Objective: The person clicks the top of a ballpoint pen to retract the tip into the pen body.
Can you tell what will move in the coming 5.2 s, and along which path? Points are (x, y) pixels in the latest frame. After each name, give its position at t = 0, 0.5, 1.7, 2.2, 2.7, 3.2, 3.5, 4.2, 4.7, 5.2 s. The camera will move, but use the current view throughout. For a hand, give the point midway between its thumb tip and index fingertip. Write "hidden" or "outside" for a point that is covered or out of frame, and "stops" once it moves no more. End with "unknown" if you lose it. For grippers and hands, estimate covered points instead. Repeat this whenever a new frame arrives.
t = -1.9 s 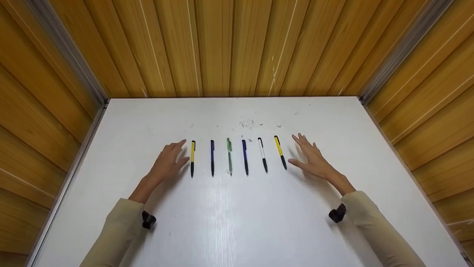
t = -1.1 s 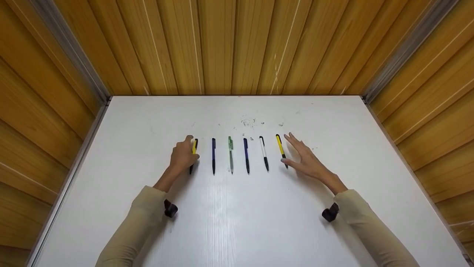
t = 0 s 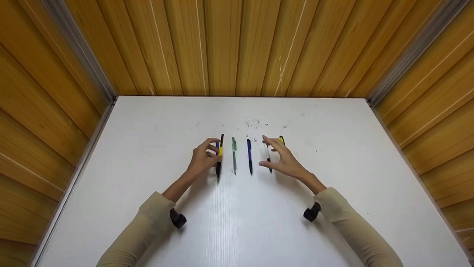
yellow and black pen: (220, 156) (234, 157) (241, 157) (241, 159) (241, 159) (240, 161) (239, 159) (229, 159) (211, 159) (199, 156)
left hand: (225, 152) (238, 152) (245, 152) (245, 154) (244, 154) (243, 156) (243, 155) (233, 155) (215, 156) (202, 153)
right hand: (265, 152) (248, 156) (246, 153) (245, 154) (244, 155) (244, 156) (244, 155) (251, 153) (263, 155) (270, 154)

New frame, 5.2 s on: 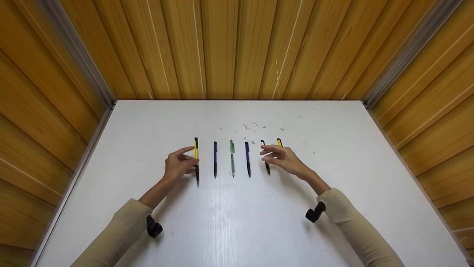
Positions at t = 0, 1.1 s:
right hand: (267, 156) (278, 152)

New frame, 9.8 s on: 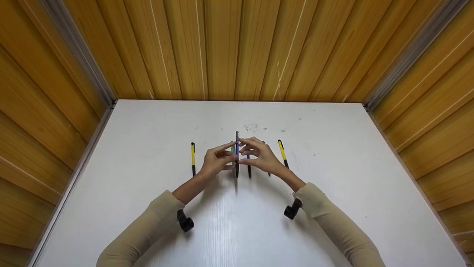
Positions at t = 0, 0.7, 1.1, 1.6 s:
blue and black pen: (237, 154) (229, 155) (218, 157) (214, 159)
left hand: (240, 152) (232, 153) (221, 155) (217, 157)
right hand: (242, 153) (253, 149) (265, 149) (274, 148)

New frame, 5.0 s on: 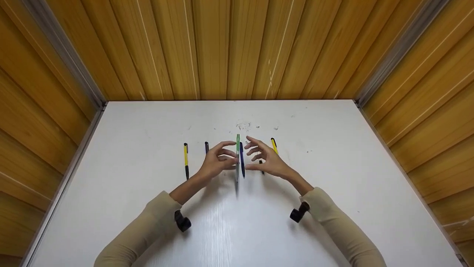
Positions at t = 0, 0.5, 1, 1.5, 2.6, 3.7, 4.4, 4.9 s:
translucent green pen: (238, 158) (239, 160) (239, 161) (239, 161) (237, 161) (232, 161) (226, 159) (226, 159)
left hand: (241, 154) (243, 156) (241, 157) (242, 156) (240, 158) (235, 158) (230, 154) (229, 154)
right hand: (249, 154) (245, 155) (244, 156) (244, 156) (242, 155) (254, 153) (266, 148) (275, 140)

